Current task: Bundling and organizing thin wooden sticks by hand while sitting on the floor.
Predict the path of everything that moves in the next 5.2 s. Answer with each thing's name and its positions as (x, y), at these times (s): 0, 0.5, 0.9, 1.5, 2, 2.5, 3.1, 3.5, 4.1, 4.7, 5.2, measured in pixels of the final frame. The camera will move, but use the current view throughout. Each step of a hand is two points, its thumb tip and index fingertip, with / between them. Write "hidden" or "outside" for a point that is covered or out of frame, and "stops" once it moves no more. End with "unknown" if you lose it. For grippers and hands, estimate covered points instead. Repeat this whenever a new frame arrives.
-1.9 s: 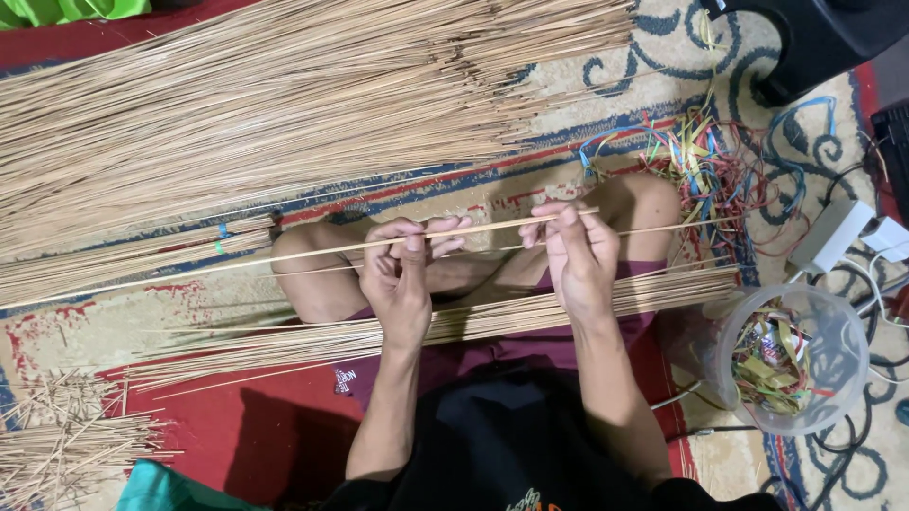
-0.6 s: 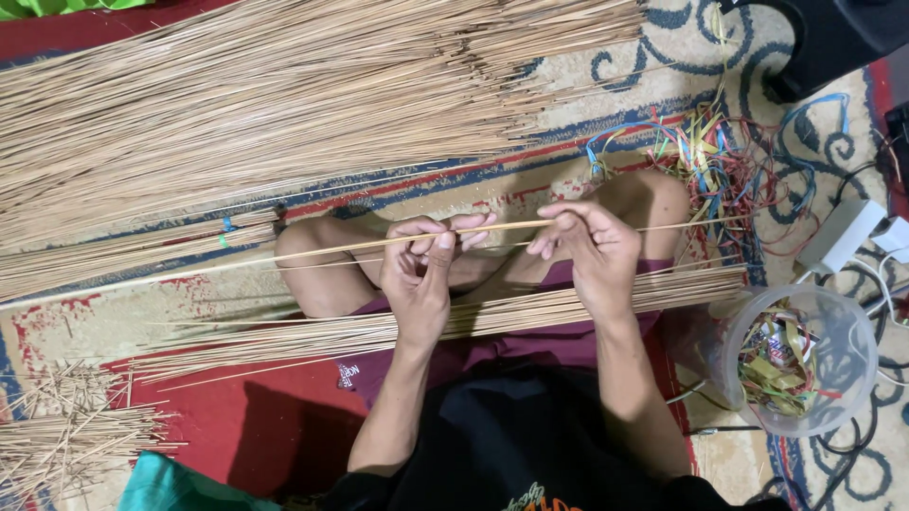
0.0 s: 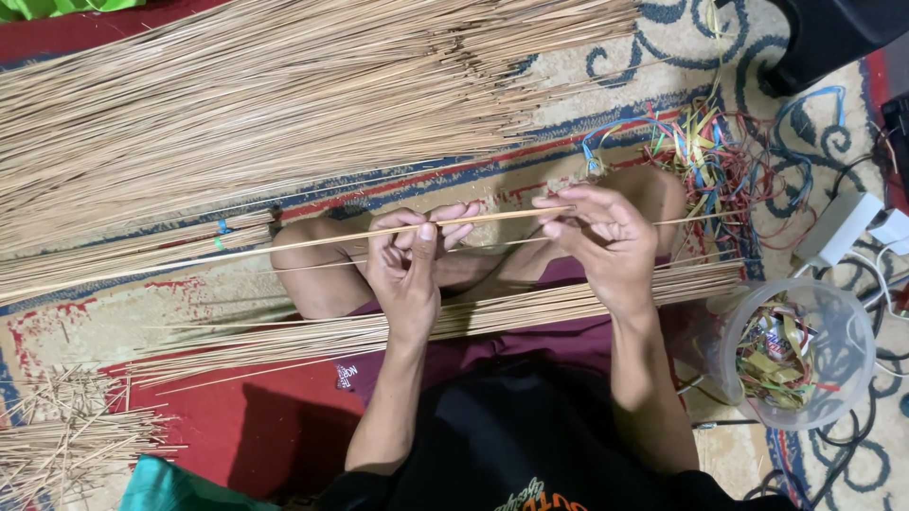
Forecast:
thin wooden stick: (284, 247) (269, 253) (435, 227) (482, 252) stops
thin wooden stick: hidden hidden hidden hidden hidden hidden (420, 113) (506, 147) (580, 165) (623, 179) (622, 199)
left hand: (427, 223)/(422, 220) (470, 226)/(463, 219) (234, 257)/(238, 266) (402, 283)/(385, 233) (397, 235)/(391, 218) (363, 199)/(362, 200) (267, 131)/(294, 125) (266, 175)/(303, 170) (367, 201)/(396, 197) (400, 222)/(435, 215) (438, 272)/(465, 257)
right hand: (545, 229)/(559, 190) (516, 229)/(500, 223) (681, 204)/(694, 206) (691, 242)/(698, 193) (620, 169)/(625, 143) (470, 167)/(473, 156) (533, 103)/(535, 97) (652, 94)/(658, 81) (634, 140)/(616, 150) (563, 177)/(548, 187) (556, 215)/(535, 229)

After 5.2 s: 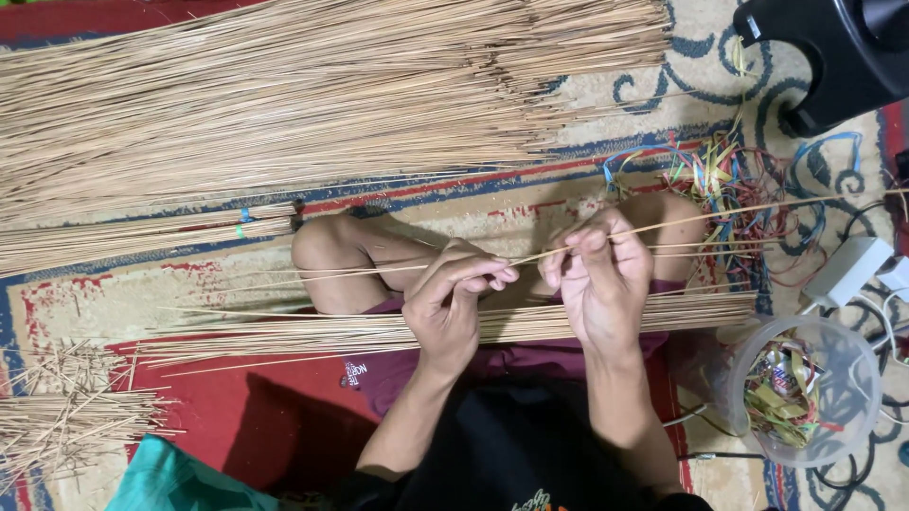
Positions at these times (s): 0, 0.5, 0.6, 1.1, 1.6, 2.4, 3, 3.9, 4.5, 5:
thin wooden stick: (668, 223) (662, 227) (664, 232) (644, 232) (636, 238) (639, 234) (652, 198) (634, 239) (628, 238) (614, 244)
left hand: (484, 276)/(507, 265) (485, 277)/(503, 266) (475, 269)/(494, 261) (464, 247)/(494, 240) (468, 245)/(493, 238) (454, 245)/(479, 241) (487, 271)/(506, 269) (444, 249)/(470, 250) (478, 237)/(490, 243) (488, 246)/(490, 241)
right hand: (596, 233)/(572, 244) (585, 243)/(566, 254) (574, 247)/(556, 254) (527, 237)/(516, 225) (519, 242)/(512, 238) (544, 238)/(531, 238) (517, 248)/(508, 255) (565, 238)/(531, 238) (543, 235)/(532, 229) (552, 244)/(540, 241)

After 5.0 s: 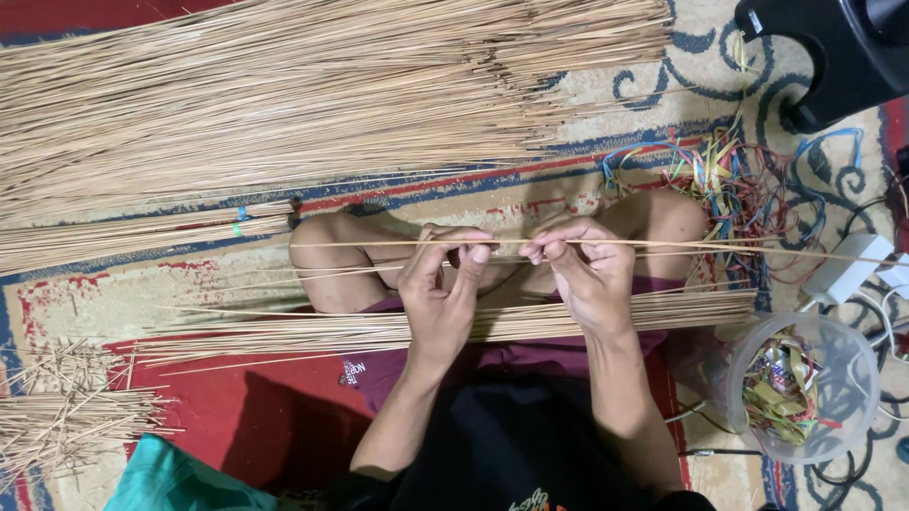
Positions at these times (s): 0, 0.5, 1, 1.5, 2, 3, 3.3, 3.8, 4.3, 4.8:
left hand: (484, 244)/(486, 239) (483, 243)/(488, 250) (487, 246)/(485, 254) (486, 262)/(480, 229) (508, 252)/(506, 244) (506, 256)/(505, 246) (487, 246)/(499, 245) (503, 249)/(510, 251) (515, 261)/(518, 265) (485, 245)/(498, 246)
right hand: (548, 242)/(537, 239) (547, 245)/(537, 244) (550, 243)/(537, 240) (557, 237)/(541, 233) (545, 244)/(535, 237) (547, 246)/(535, 241) (544, 242)/(529, 240) (552, 246)/(541, 243) (559, 245)/(547, 242) (562, 235)/(547, 221)

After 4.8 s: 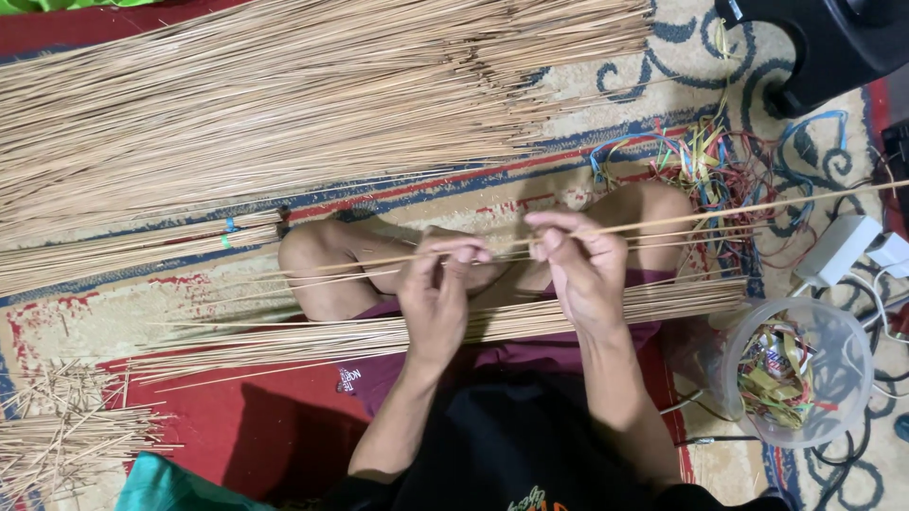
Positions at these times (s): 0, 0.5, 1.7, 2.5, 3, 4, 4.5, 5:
thin wooden stick: (604, 230) (575, 240) (596, 225) (574, 224) (428, 229) (312, 235) (290, 244) (300, 252)
left hand: (468, 246)/(481, 247) (472, 240)/(483, 238) (452, 237)/(458, 234) (460, 234)/(462, 229) (448, 225)/(450, 223) (434, 220)/(456, 222) (418, 223)/(436, 226) (427, 225)/(443, 227)
right hand: (546, 233)/(530, 219) (516, 240)/(511, 226) (552, 214)/(552, 193) (547, 216)/(553, 188) (557, 221)/(551, 193) (555, 225)/(532, 223) (562, 217)/(543, 213) (585, 209)/(573, 201)

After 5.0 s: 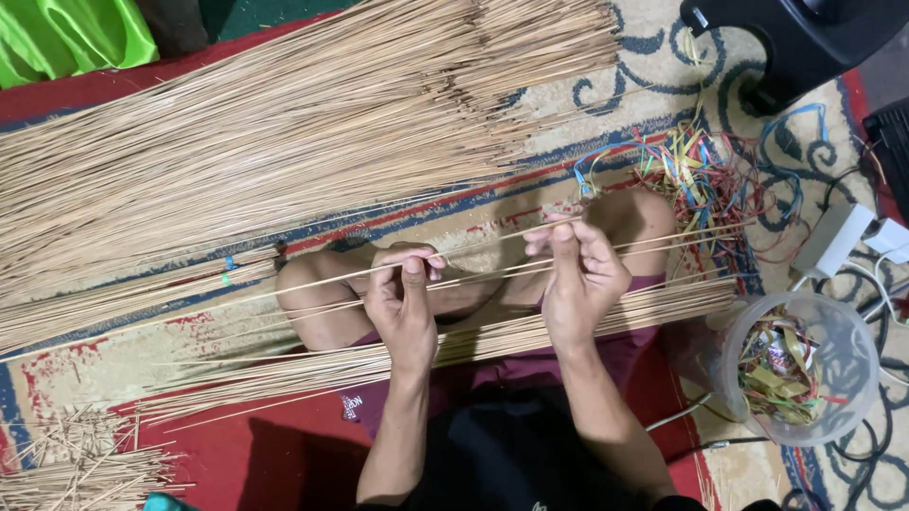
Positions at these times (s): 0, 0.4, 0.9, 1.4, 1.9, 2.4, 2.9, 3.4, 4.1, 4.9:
thin wooden stick: (291, 288) (288, 271) (291, 269) (294, 266) (299, 291) (297, 279) (300, 276) (293, 269) (285, 283) (289, 286)
left hand: (411, 254)/(427, 254) (409, 242)/(426, 240) (400, 240)/(418, 240) (403, 241)/(421, 244) (418, 251)/(442, 254) (400, 261)/(424, 259) (393, 258)/(418, 255) (380, 254)/(405, 251) (407, 246)/(411, 247) (431, 253)/(433, 253)
right hand: (562, 228)/(550, 221) (484, 254)/(480, 253) (559, 215)/(549, 216) (473, 263)/(494, 201) (562, 208)/(537, 233) (520, 252)/(535, 244) (572, 242)/(542, 221) (538, 229)/(517, 240) (514, 252)/(504, 229) (506, 249)/(506, 239)

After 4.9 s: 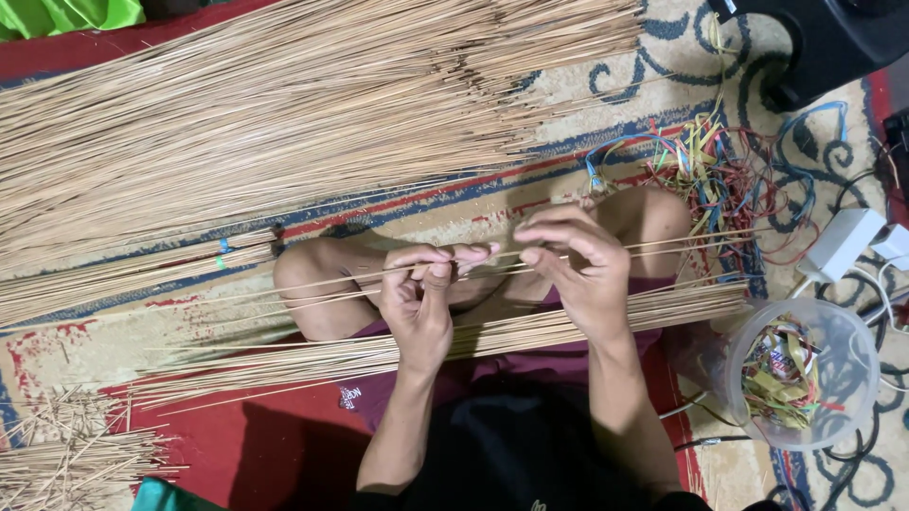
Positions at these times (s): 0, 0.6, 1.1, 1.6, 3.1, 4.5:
thin wooden stick: (291, 287) (293, 294) (286, 290) (287, 252) (287, 284) (288, 274)
left hand: (444, 255)/(446, 255) (423, 256)/(420, 254) (422, 255)/(418, 258) (414, 250)/(414, 246) (440, 251)/(439, 246) (418, 249)/(417, 245)
right hand: (522, 253)/(522, 241) (579, 234)/(540, 246) (526, 253)/(519, 258) (521, 257)/(517, 266) (521, 234)/(510, 242) (532, 236)/(523, 229)

